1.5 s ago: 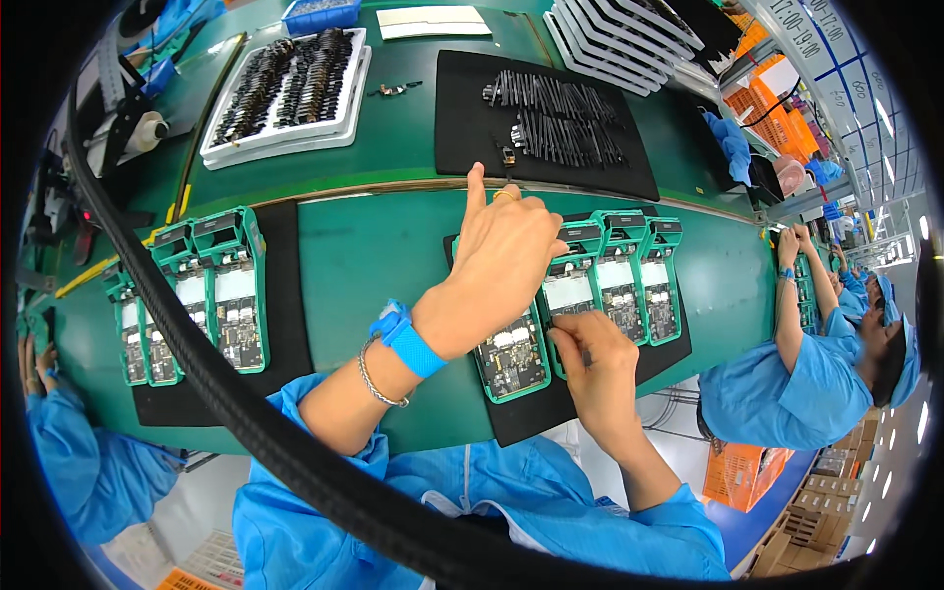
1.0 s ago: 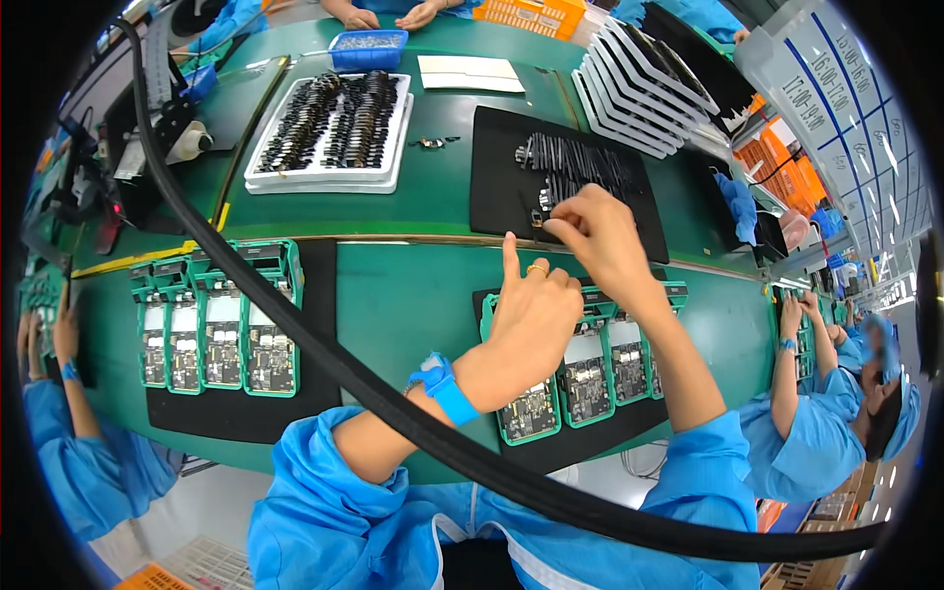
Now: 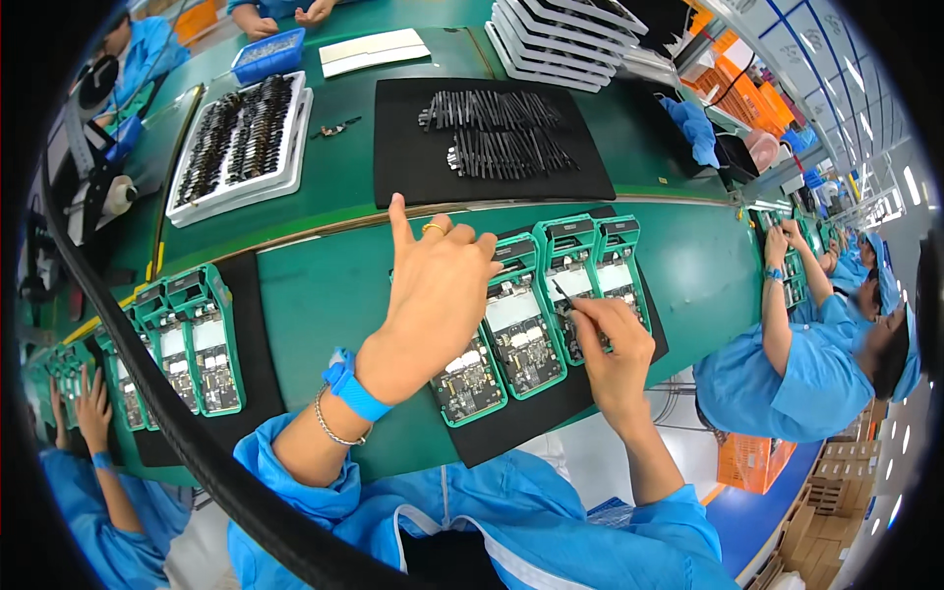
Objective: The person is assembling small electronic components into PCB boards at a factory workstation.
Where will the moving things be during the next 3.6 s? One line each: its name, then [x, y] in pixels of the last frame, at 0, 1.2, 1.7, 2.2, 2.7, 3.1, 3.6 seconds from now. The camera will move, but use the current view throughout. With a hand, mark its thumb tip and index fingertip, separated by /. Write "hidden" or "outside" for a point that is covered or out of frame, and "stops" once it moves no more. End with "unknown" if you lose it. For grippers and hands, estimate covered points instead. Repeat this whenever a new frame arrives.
small black flex cable: [565, 299] [560, 319] hidden hidden hidden hidden hidden
small black flex cable: hidden [566, 159] [560, 155] [612, 287] [607, 304] hidden hidden
left hand: [484, 268]/[480, 248] [551, 257]/[547, 236] [553, 257]/[548, 236] [549, 253]/[548, 236] [546, 254]/[545, 236] [521, 269]/[530, 203] [149, 354]/[135, 326]
right hand: [579, 316]/[580, 303] [567, 329]/[569, 321] [559, 153]/[571, 160] [625, 299]/[626, 293] [610, 315]/[612, 305] [631, 300]/[628, 287] [635, 286]/[631, 292]

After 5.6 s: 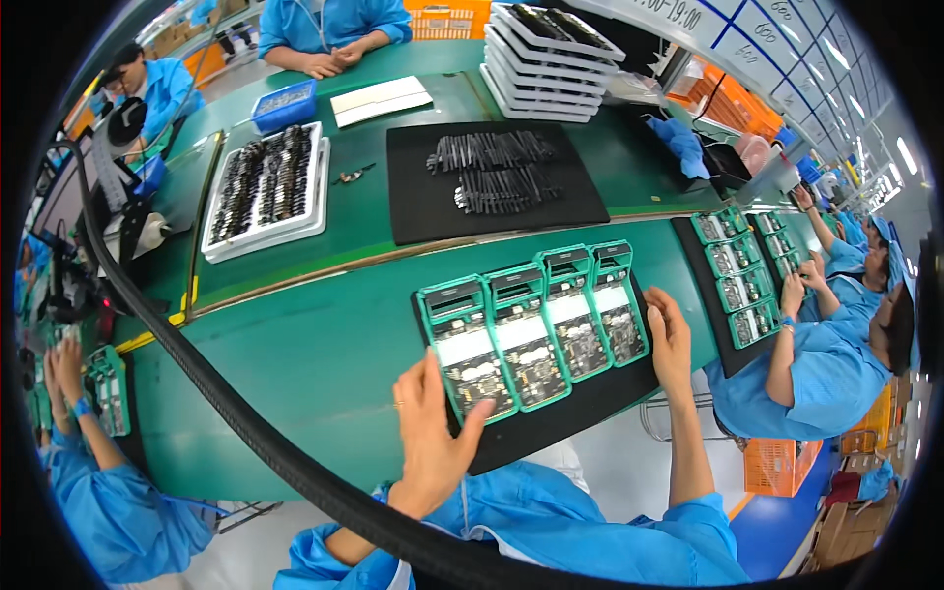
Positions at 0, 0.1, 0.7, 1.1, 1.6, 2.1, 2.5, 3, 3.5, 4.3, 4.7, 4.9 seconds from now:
black mat with four green PCB housings: [538, 342] [556, 335] stops
small black flex cable: hidden hidden [558, 191] [557, 260] [520, 314] [483, 368] hidden hidden hidden hidden hidden hidden
small black flex cable: hidden hidden hidden hidden hidden hidden [585, 186] [582, 267] [531, 347] hidden hidden hidden
small black flex cable: hidden hidden hidden hidden hidden hidden hidden hidden hidden [580, 191] [581, 195] [594, 290]
left hand: [480, 407]/[430, 352] [499, 399]/[456, 337] [514, 302]/[501, 268] [497, 289]/[487, 272] [502, 286]/[489, 272] [502, 285]/[494, 268] [501, 293]/[497, 273] [493, 295]/[489, 276] [503, 285]/[497, 255] [519, 291]/[515, 272] [528, 292]/[523, 269] [523, 284]/[525, 270]
right hand: [652, 310]/[649, 295] [663, 288]/[662, 273] [555, 178]/[558, 182] [572, 259]/[568, 245] [492, 379]/[489, 366] [488, 377]/[491, 367] [577, 181]/[584, 185] [590, 260]/[595, 260] [540, 358]/[539, 347] [573, 185]/[580, 189] [585, 189]/[592, 191] [603, 293]/[605, 287]

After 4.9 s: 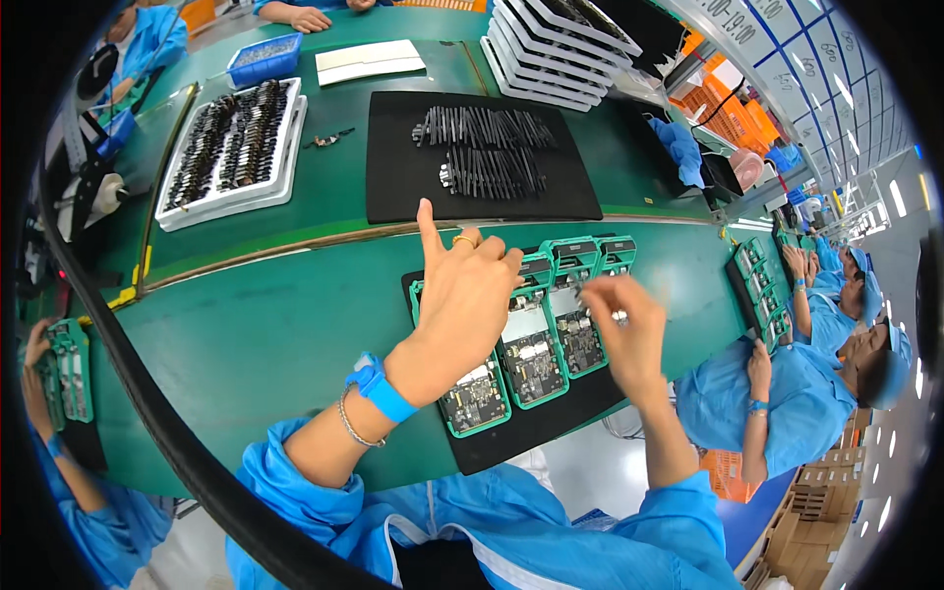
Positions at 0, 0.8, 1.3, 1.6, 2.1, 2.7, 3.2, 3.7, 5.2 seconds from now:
small black flex cable: [581, 292] [556, 331] [556, 328] [562, 323] [583, 344] [583, 346] [576, 318] [556, 329] hidden
left hand: [505, 279]/[508, 264] [501, 278]/[500, 261] [498, 277]/[499, 259] [499, 278]/[501, 253] [585, 382]/[577, 366] [573, 379]/[568, 378] [516, 281]/[515, 241] [501, 276]/[505, 254] [546, 266]/[555, 250]
right hand: [591, 296]/[593, 290] [565, 334]/[564, 326] [562, 334]/[565, 330] [572, 330]/[574, 321] [593, 345]/[593, 331] [582, 357]/[577, 357] [584, 338]/[586, 318] [563, 339]/[564, 327] [621, 320]/[621, 308]

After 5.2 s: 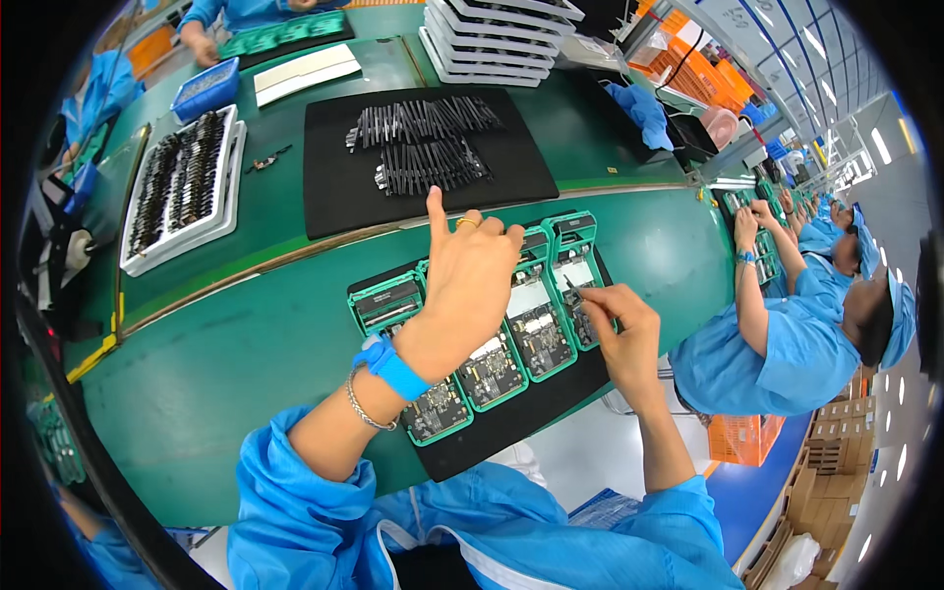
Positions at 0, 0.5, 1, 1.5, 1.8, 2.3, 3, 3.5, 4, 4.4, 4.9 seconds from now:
black mat with four green PCB housings: [490, 336] [490, 336] [490, 336] [507, 342] [615, 302] [699, 269] stops
black mat with four green PCB housings: hidden hidden [152, 430] [152, 430] [152, 430] [264, 394] [341, 383] [483, 333] stops
left hand: [501, 256]/[508, 237] [502, 256]/[508, 234] [475, 299]/[488, 231] [292, 393]/[271, 340] [182, 434]/[149, 394] [159, 439]/[125, 437] [256, 407]/[213, 372] [414, 374]/[349, 325] [388, 303]/[351, 229] [410, 275]/[413, 255] [412, 274]/[415, 252]
right hand: [590, 303]/[589, 291] [571, 315]/[570, 298] [610, 273]/[611, 269] [616, 284]/[609, 282] [691, 306]/[686, 296] [726, 298]/[725, 297] [560, 328]/[549, 295] [582, 329]/[613, 297] [579, 243]/[587, 225] [483, 156]/[497, 162] [483, 158]/[499, 167]

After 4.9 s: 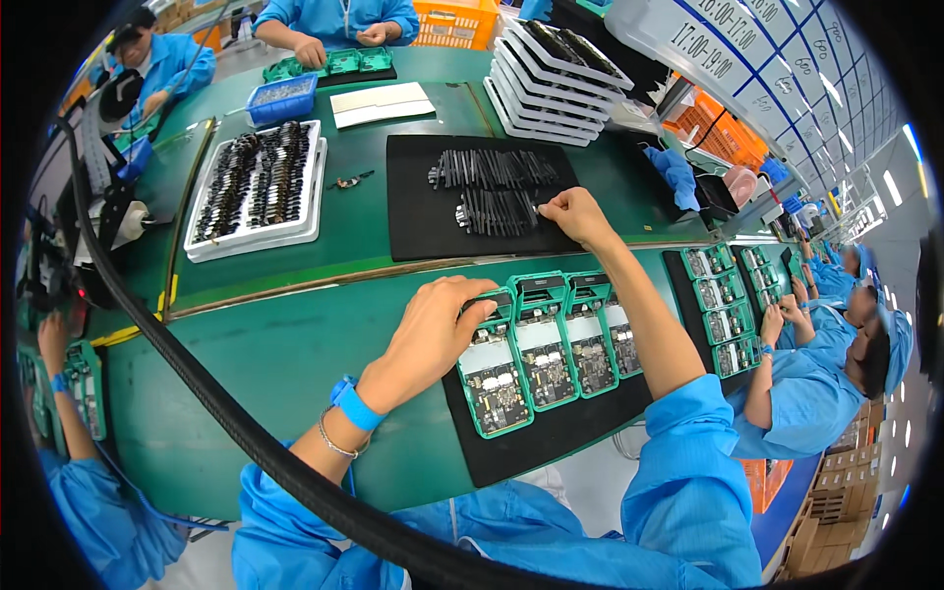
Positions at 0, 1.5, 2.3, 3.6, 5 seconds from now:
small black flex cable: [534, 212] [474, 387] hidden hidden hidden
small black flex cable: hidden hidden [532, 215] [578, 217] hidden
left hand: [489, 304]/[489, 287] [496, 299]/[487, 287] [492, 313]/[491, 292] [491, 312]/[491, 291] [521, 302]/[514, 292]
right hand: [538, 210]/[551, 219] [486, 395]/[486, 385] [525, 210]/[541, 218] [584, 219]/[585, 217] [559, 296]/[559, 293]

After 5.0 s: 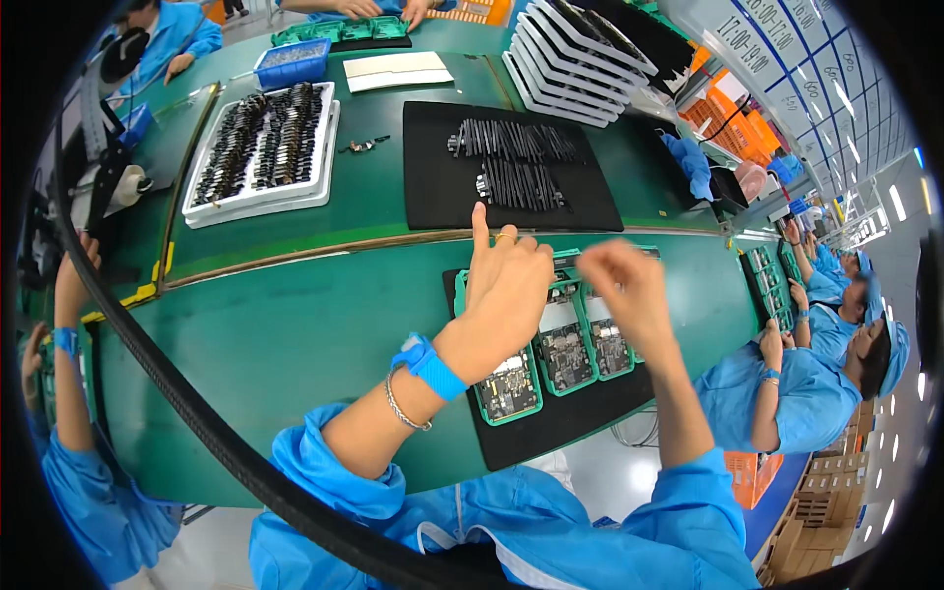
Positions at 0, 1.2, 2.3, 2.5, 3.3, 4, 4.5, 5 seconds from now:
black mat with four green PCB housings: [558, 347] [558, 347] [558, 347] [558, 347] [558, 347] [558, 347] [561, 344] [668, 338]
small black flex cable: [581, 274] [595, 331] hidden hidden hidden hidden hidden hidden
small black flex cable: hidden hidden [558, 198] [583, 195] [631, 315] hidden hidden hidden
left hand: [543, 277]/[536, 266] [535, 277]/[538, 262] [539, 281]/[537, 270] [536, 282]/[537, 265] [582, 274]/[586, 262] [529, 280]/[541, 248] [404, 305]/[401, 293] [403, 312]/[403, 298]
right hand: [582, 273]/[582, 270] [602, 337]/[603, 330] [557, 185]/[558, 190] [587, 193]/[586, 193] [638, 324]/[638, 314] [643, 320]/[641, 312] [656, 311]/[651, 311] [722, 375]/[716, 373]

